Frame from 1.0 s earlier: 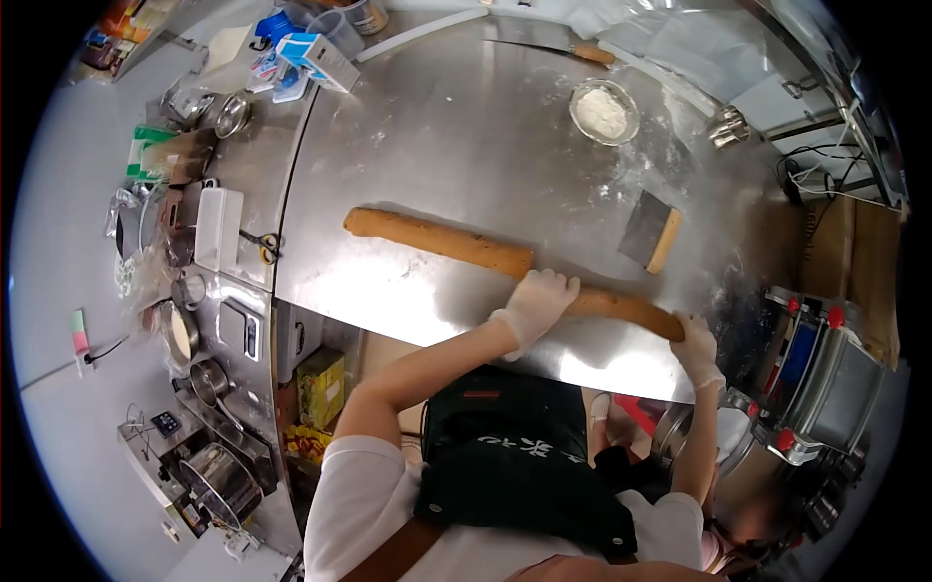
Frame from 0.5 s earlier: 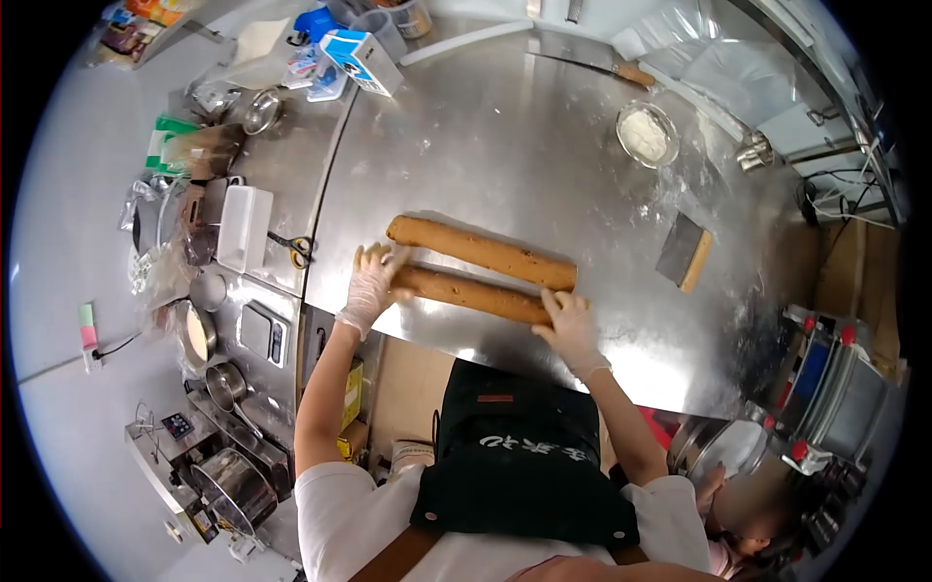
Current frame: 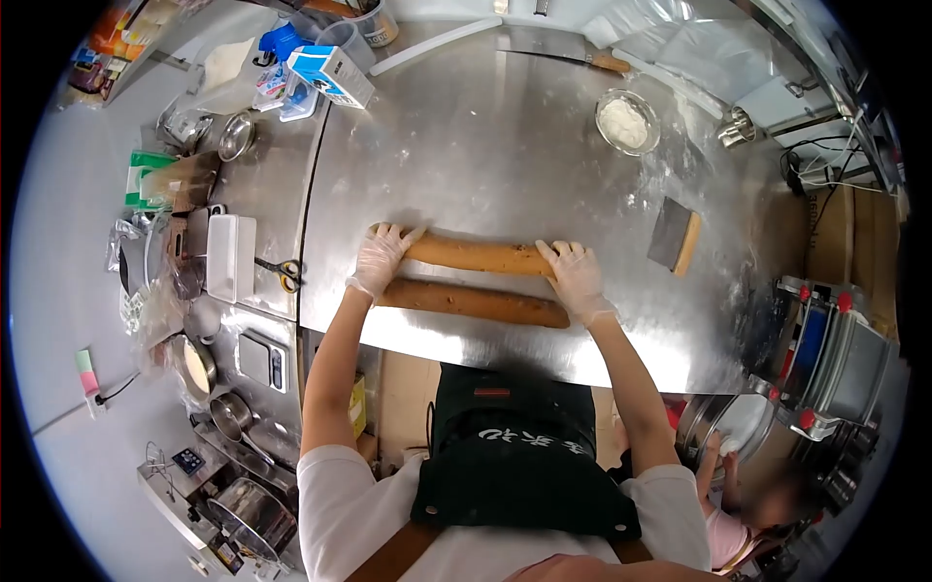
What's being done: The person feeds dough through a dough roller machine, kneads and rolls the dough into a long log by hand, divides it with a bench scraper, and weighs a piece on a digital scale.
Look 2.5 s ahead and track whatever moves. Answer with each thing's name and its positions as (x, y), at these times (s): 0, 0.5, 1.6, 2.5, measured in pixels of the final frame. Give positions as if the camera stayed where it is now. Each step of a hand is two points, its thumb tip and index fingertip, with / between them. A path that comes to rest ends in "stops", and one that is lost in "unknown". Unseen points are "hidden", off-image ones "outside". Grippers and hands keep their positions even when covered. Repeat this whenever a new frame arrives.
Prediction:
silver digital scale: (264, 359) (264, 359) (264, 353) (272, 304)
bench scraper with wooden handle: (673, 237) (673, 237) (668, 204) (311, 286)
left hand: (395, 249)/(422, 222) (433, 263)/(406, 216) (264, 356)/(272, 364) (264, 320)/(260, 313)
right hand: (547, 280)/(541, 244) (531, 297)/(547, 246) (647, 200)/(663, 202) (313, 307)/(318, 290)

